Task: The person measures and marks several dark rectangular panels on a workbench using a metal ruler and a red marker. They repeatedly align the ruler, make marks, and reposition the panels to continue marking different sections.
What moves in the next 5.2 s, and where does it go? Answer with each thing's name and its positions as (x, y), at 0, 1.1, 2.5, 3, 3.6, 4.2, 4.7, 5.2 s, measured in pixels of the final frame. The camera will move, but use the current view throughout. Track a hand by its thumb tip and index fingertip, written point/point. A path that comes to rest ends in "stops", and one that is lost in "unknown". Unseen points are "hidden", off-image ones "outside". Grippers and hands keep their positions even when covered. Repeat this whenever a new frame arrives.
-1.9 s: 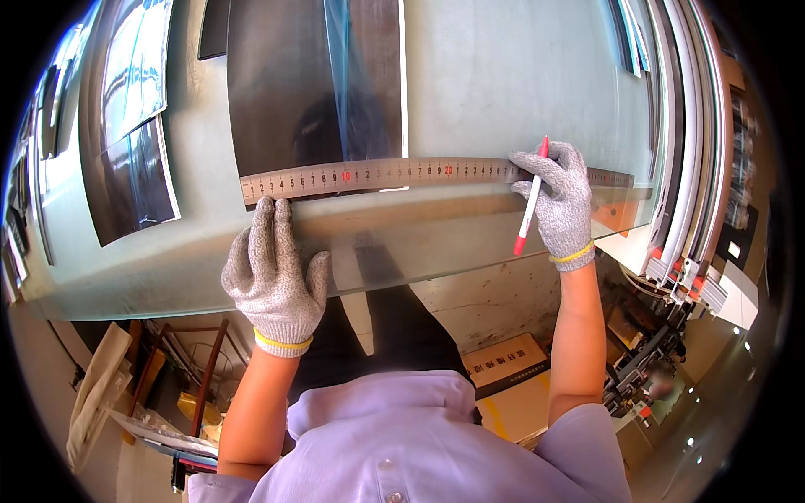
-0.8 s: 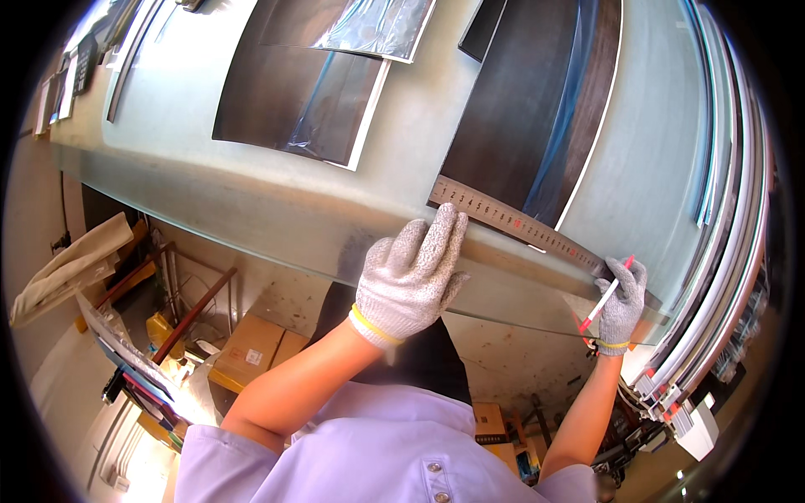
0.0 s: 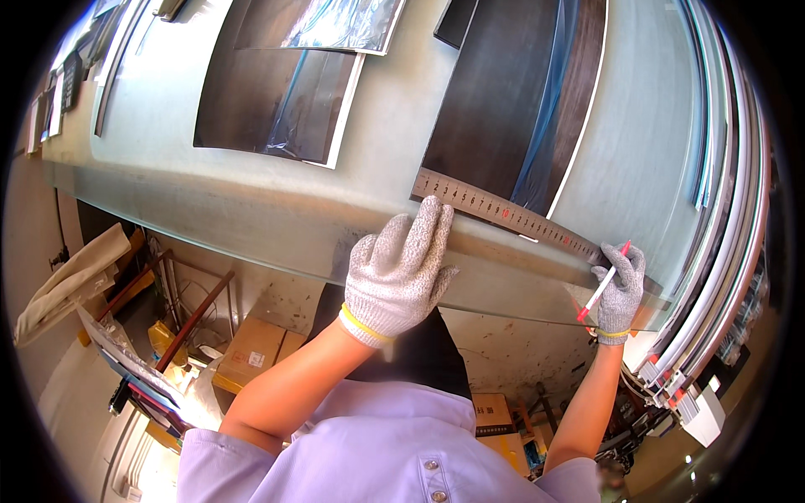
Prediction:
steel ruler: (543, 229) (543, 229) (575, 243) (575, 243) stops
red and white marker: (604, 282) (604, 282) (511, 281) (513, 280) (561, 273) (561, 271) (526, 283) (513, 280)
right hand: (593, 273)/(605, 247) (593, 274)/(605, 248) (472, 241)/(486, 232) (475, 240)/(487, 234) (544, 245)/(559, 231) (546, 244)/(564, 227) (495, 246)/(505, 235) (472, 243)/(488, 233)

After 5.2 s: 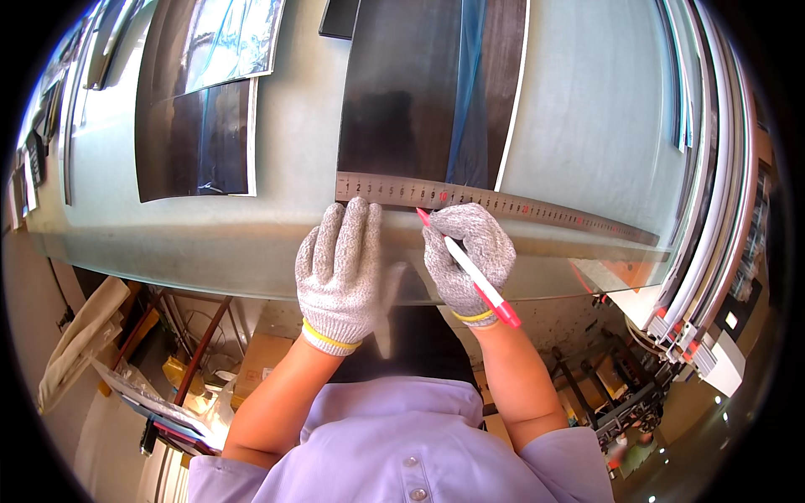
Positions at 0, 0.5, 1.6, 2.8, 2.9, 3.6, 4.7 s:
steel ruler: (533, 209) (534, 208) (537, 210) (536, 210) (537, 210) (547, 239) (147, 214)
red and white marker: (469, 268) (473, 267) (532, 269) (532, 264) (530, 264) (571, 288) (182, 249)
left hand: (389, 263)/(372, 207) (389, 264)/(370, 208) (379, 260)/(361, 205) (375, 259)/(360, 205) (375, 259)/(360, 204) (382, 252)/(363, 201) (116, 295)/(102, 286)
right hand: (419, 236)/(430, 224) (424, 230)/(432, 223) (496, 226)/(502, 225) (495, 224)/(499, 225) (495, 223)/(499, 225) (538, 277)/(584, 249) (177, 236)/(171, 229)

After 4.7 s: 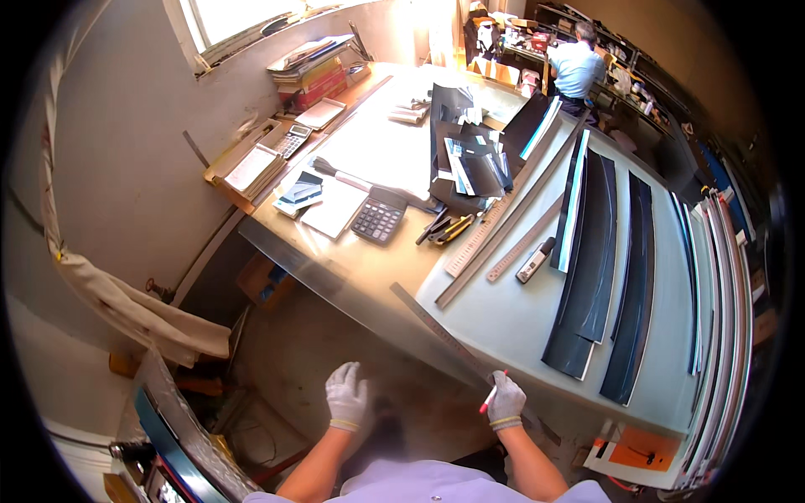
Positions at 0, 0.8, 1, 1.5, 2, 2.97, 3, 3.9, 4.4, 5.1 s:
steel ruler: (470, 360) (419, 342) (412, 339) (356, 307) (350, 300) stops
red and white marker: (493, 392) (434, 359) (425, 355) (364, 323) (355, 316) stops
left hand: (361, 380)/(355, 362) (263, 236)/(253, 224) (262, 222)/(254, 210) (271, 216)/(271, 201) stops
right hand: (495, 384)/(494, 378) (438, 350)/(440, 349) (430, 347)/(431, 346) (370, 314)/(372, 314) (362, 304)/(364, 307) stops

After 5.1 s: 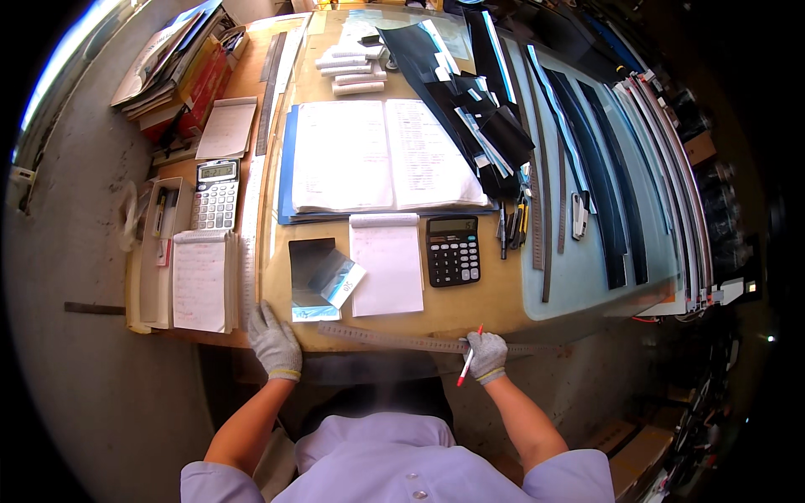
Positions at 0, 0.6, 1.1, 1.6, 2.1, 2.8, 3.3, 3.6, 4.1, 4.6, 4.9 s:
steel ruler: (448, 346) (447, 346) (448, 346) (448, 346) (447, 345) (450, 344) (524, 348) (598, 349) (630, 307) (651, 289) (648, 281)
red and white marker: (469, 357) (470, 357) (469, 356) (470, 357) (470, 357) (460, 355) (530, 358) (596, 368) (634, 331) (652, 304) (650, 295)
dark panel with blue film and white edge: (625, 180) (625, 180) (625, 180) (625, 180) (625, 180) (625, 180) (625, 180) (625, 180) (625, 180) (625, 180) (619, 212)
right hand: (464, 342)/(470, 342) (464, 341)/(471, 342) (464, 340)/(472, 343) (463, 341)/(471, 343) (464, 341)/(472, 342) (460, 340)/(463, 341) (533, 347)/(535, 346) (596, 358)/(600, 356) (629, 323)/(636, 315) (648, 297)/(653, 292) (646, 289)/(650, 284)

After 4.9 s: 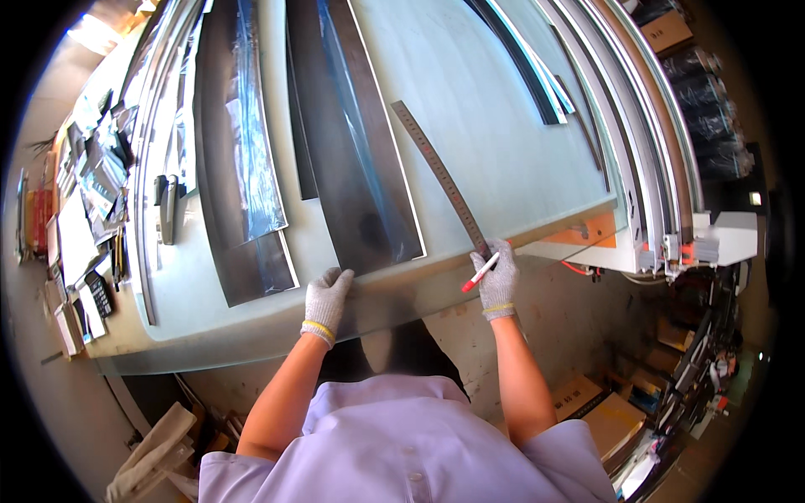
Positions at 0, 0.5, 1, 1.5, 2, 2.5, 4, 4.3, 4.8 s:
steel ruler: (478, 239) (486, 225) (484, 223) (484, 219) (484, 221) (429, 237) (472, 247) (452, 251) (455, 250)
red and white marker: (484, 269) (494, 260) (493, 255) (490, 251) (489, 253) (455, 268) (504, 255) stops
dark panel with blue film and white edge: (352, 123) (351, 75) (362, 148) stops
dark panel with blue film: (301, 107) (301, 107) (301, 107) (304, 93) (317, 123) (319, 183) (321, 222) stops
left hand: (348, 272)/(350, 274) (357, 203)/(362, 206) (314, 194)/(304, 188) (307, 182)/(299, 189) (308, 219)/(306, 230) (330, 283)/(327, 278) (368, 314)/(349, 284) stops
right hand: (473, 256)/(485, 243) (485, 249)/(496, 236) (484, 247)/(495, 233) (481, 242)/(497, 230) (482, 243)/(498, 230) (444, 258)/(452, 238) (501, 254)/(496, 236) (498, 252)/(488, 234) (504, 250)/(488, 233)

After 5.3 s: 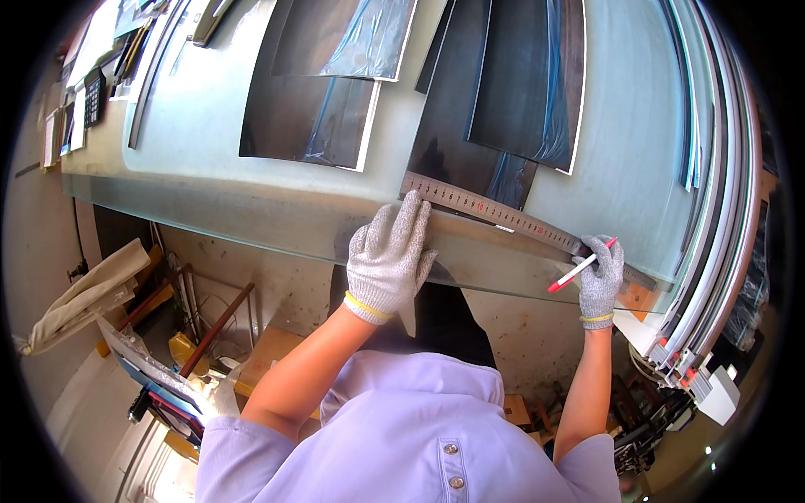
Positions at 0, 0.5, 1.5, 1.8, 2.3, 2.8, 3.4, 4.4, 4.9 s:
red and white marker: (581, 267) (583, 264) (581, 265) (585, 292) (500, 264) (491, 260) (492, 258) (492, 259) (542, 281)
right hand: (582, 263)/(585, 240) (579, 260)/(587, 238) (579, 256)/(590, 235) (579, 253)/(597, 234) (465, 229)/(476, 227) (456, 228)/(464, 224) (456, 228)/(465, 223) (456, 230)/(465, 223) (513, 248)/(520, 246)

